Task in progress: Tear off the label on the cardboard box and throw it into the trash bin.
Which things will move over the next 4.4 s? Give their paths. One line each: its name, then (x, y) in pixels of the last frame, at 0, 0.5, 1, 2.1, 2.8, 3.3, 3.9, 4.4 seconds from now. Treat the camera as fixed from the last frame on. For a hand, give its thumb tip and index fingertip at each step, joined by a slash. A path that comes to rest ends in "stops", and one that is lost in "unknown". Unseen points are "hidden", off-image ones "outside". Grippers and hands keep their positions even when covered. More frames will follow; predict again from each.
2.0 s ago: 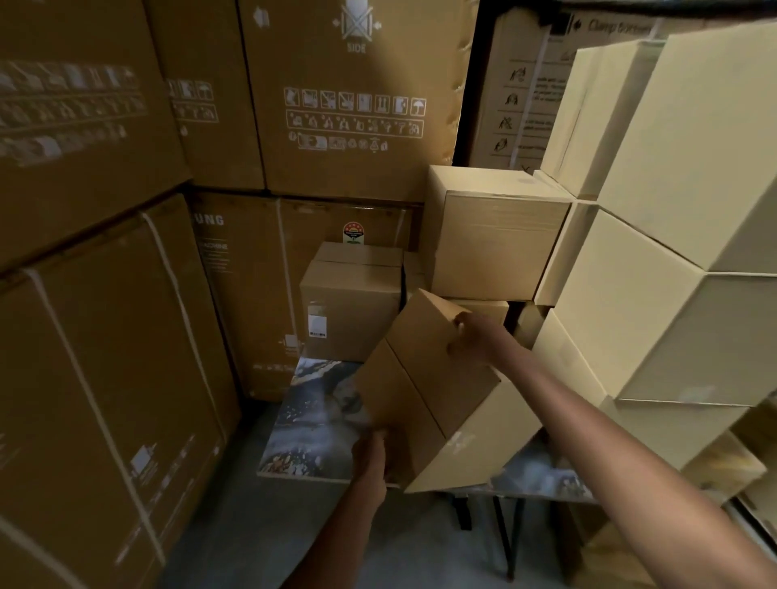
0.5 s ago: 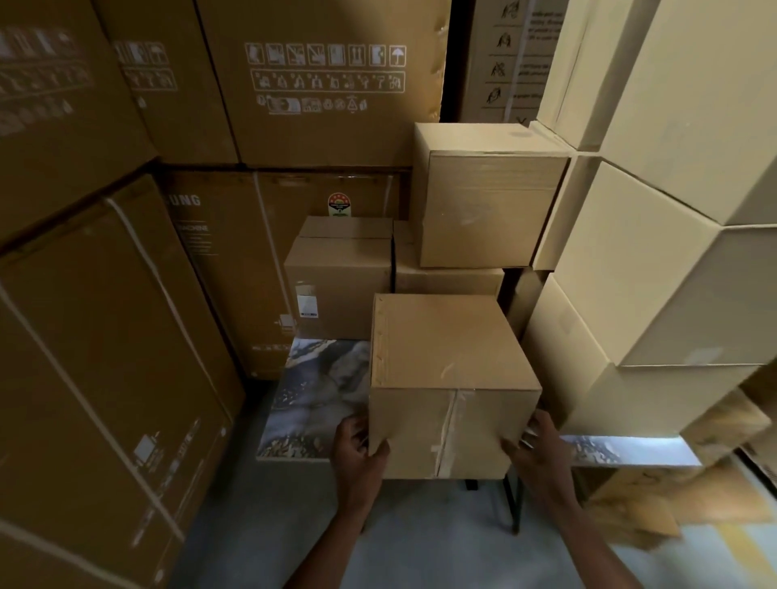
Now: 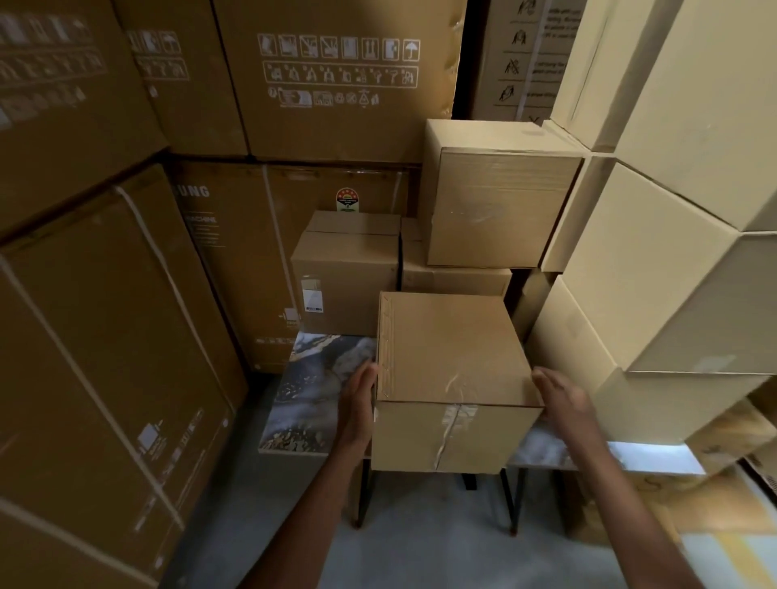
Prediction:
light brown cardboard box: (452, 379) (445, 378) (462, 375) (480, 374) (459, 388) (464, 392) (443, 388) (443, 380)
white barcode label with clear tape: hidden (409, 330) (420, 344) (454, 399) (474, 428) (478, 434) (451, 428) (406, 384)
left hand: (376, 368)/(387, 365) (461, 382)/(422, 334) (459, 400)/(438, 356) (457, 384)/(449, 346) (480, 419)/(477, 383) (486, 421)/(482, 387) (457, 415)/(455, 383) (394, 370)/(386, 347)
right hand: (537, 375)/(532, 370) (548, 379)/(544, 369) (451, 365)/(470, 346) (496, 421)/(536, 374) (526, 436)/(554, 414) (485, 486)/(479, 478) (481, 490)/(478, 476) (514, 407)/(526, 403)

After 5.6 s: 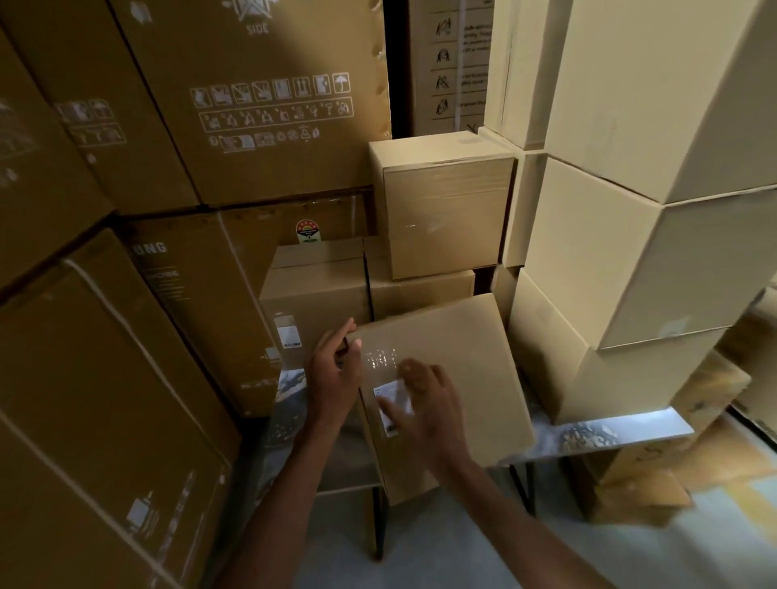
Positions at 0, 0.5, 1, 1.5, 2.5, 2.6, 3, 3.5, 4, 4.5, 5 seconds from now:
light brown cardboard box: (443, 391) (443, 398) (438, 399) (441, 396) (444, 394) (445, 393) (448, 388) (451, 387) (455, 387) (463, 381) (467, 368)
white barcode label with clear tape: (392, 404) (392, 410) (385, 412) (386, 409) (390, 407) (391, 407) (399, 402) (405, 414) (412, 456) (440, 468) (454, 462)
left hand: (353, 339)/(349, 317) (348, 338)/(354, 325) (349, 336)/(356, 331) (350, 337)/(355, 327) (356, 337)/(360, 326) (358, 336)/(362, 325) (366, 334)/(370, 326) (366, 335)/(370, 327) (390, 377)/(382, 354) (410, 384)/(403, 361) (414, 403)/(408, 386)
right hand: (379, 402)/(397, 366) (372, 412)/(425, 348) (368, 411)/(424, 350) (367, 411)/(416, 354) (377, 410)/(397, 383) (380, 411)/(398, 383) (385, 403)/(403, 382) (414, 411)/(421, 372) (420, 461)/(436, 409) (445, 475)/(462, 423) (462, 468)/(489, 411)

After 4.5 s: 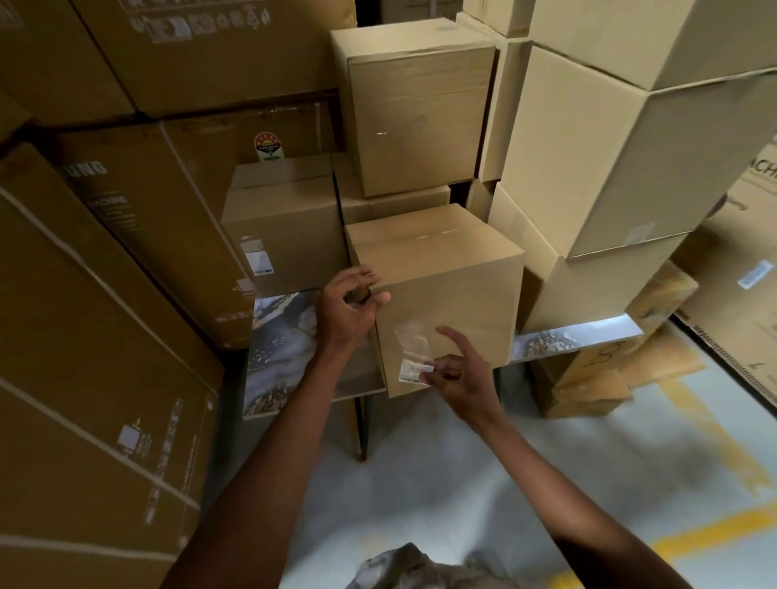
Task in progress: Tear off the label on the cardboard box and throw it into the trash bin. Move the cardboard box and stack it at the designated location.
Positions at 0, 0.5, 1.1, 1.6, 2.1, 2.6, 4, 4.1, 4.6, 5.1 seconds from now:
light brown cardboard box: (437, 295) (442, 283) (453, 294) stops
white barcode label with clear tape: (415, 370) (428, 363) (466, 352) (606, 350) outside outside (688, 198) (687, 205) (687, 205) hidden
left hand: (385, 297)/(377, 273) (389, 316)/(383, 300) (438, 329)/(445, 324) (556, 346)/(570, 342) (711, 315)/(722, 312) (748, 270)/(760, 268) (707, 237)/(717, 230) (708, 237)/(717, 231) (694, 231)/(701, 224) (712, 245)/(723, 246)
right hand: (420, 378)/(436, 331) (436, 369)/(461, 318) (473, 361)/(503, 320) (607, 359)/(638, 355) outside outside (654, 195)/(662, 175) (653, 193)/(657, 177) (688, 177)/(684, 178) (716, 222)/(711, 221)

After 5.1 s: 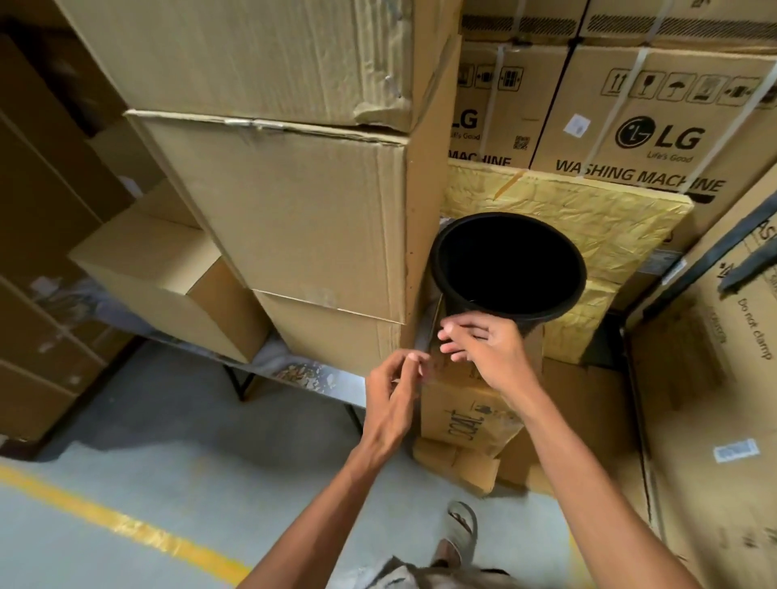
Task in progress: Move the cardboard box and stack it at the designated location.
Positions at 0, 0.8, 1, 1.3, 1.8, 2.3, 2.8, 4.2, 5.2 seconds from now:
light brown cardboard box: (176, 277) (176, 277) (176, 277) (176, 277) (188, 259) (151, 252) (97, 238) (240, 274) (264, 282)
left hand: (413, 353)/(432, 360) (85, 402)/(112, 397) (58, 351)/(82, 348) (26, 266)/(46, 263) (108, 231)/(106, 215) (51, 221)/(50, 206) outside/(14, 202) (125, 234)/(135, 228) (72, 159)/(81, 154)
right hand: (450, 328)/(443, 324) (158, 374)/(153, 376) (116, 330)/(108, 331) (75, 249)/(75, 245) (187, 235)/(202, 223) (131, 228)/(171, 226) (62, 211)/(105, 201) (196, 247)/(233, 234) (97, 174)/(124, 151)

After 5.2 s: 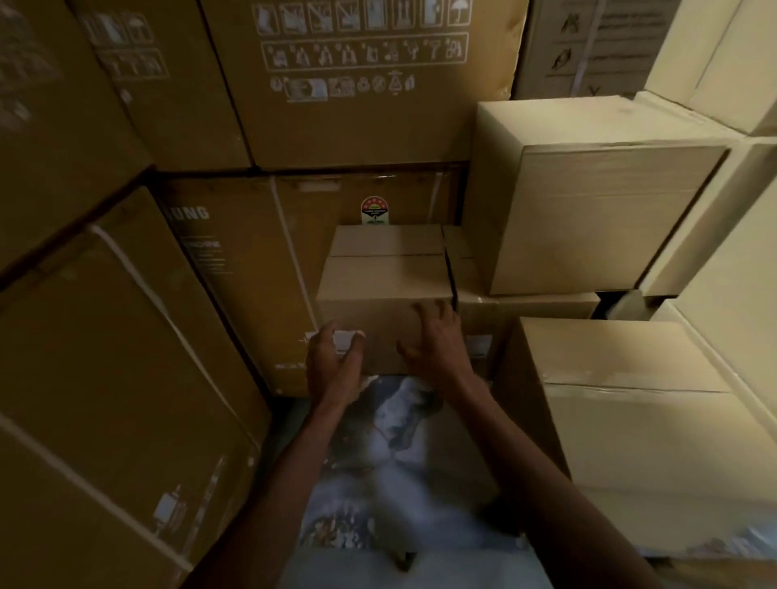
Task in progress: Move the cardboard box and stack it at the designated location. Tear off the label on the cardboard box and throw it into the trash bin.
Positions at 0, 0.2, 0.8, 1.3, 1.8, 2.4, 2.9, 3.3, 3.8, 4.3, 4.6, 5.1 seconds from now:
brown taped cardboard box: (385, 298) (383, 296) (388, 297) (383, 344) (385, 346) (380, 377) (386, 396) (392, 434) (393, 426) (378, 434) (371, 482) (366, 479)
white barcode label with clear tape: (346, 341) (350, 342) (347, 353) (354, 409) (361, 409) (334, 436) (335, 458) (325, 438) (343, 434) (357, 451) (325, 466) (334, 467)
left hand: (361, 331)/(342, 321) (336, 311)/(309, 295) (319, 317)/(320, 322) (322, 373)/(319, 384) (337, 385)/(323, 357) (302, 401)/(287, 380) (327, 481)/(303, 443) (306, 474)/(278, 435) (323, 502)/(283, 466) (342, 515)/(280, 491) (296, 444)/(257, 387) (294, 461)/(268, 422)
right hand: (398, 343)/(416, 305) (392, 319)/(411, 277) (401, 318)/(407, 300) (386, 367)/(394, 354) (433, 334)/(471, 322) (423, 398)/(468, 369) (425, 470)/(470, 432) (442, 456)/(483, 403) (446, 405)/(467, 368) (396, 374)/(430, 341) (389, 408)/(407, 385) outside/(355, 471)

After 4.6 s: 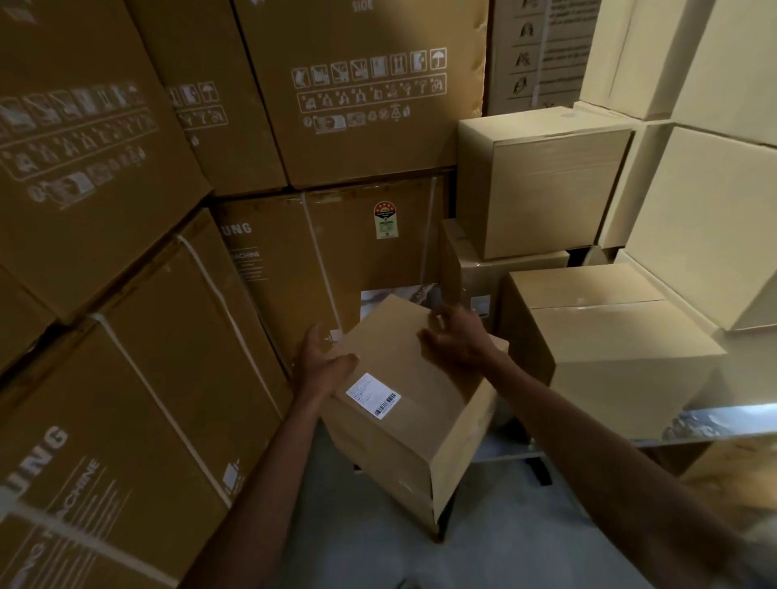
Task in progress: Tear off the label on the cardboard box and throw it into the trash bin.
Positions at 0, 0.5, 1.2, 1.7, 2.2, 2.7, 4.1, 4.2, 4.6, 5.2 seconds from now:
brown taped cardboard box: (410, 401) (408, 394) (418, 369) (412, 367) (422, 372) (423, 372) (422, 364) stops
white barcode label with clear tape: (373, 396) (381, 395) (445, 354) (454, 340) (466, 327) (458, 319) (467, 332) (467, 332) (465, 329) (469, 325)
left hand: (358, 356)/(324, 324) (358, 370)/(333, 351) (365, 328)/(352, 316) (362, 341)/(342, 333) (393, 372)/(377, 354) (434, 320)/(434, 307) stops
right hand: (420, 330)/(431, 319) (419, 446)/(402, 371) (447, 375)/(496, 352) (455, 359)/(466, 337) (480, 338)/(482, 325) (441, 322)/(467, 319) (454, 319)/(476, 313) (462, 319)/(477, 317) (463, 313)/(470, 318) (473, 323)/(473, 313)

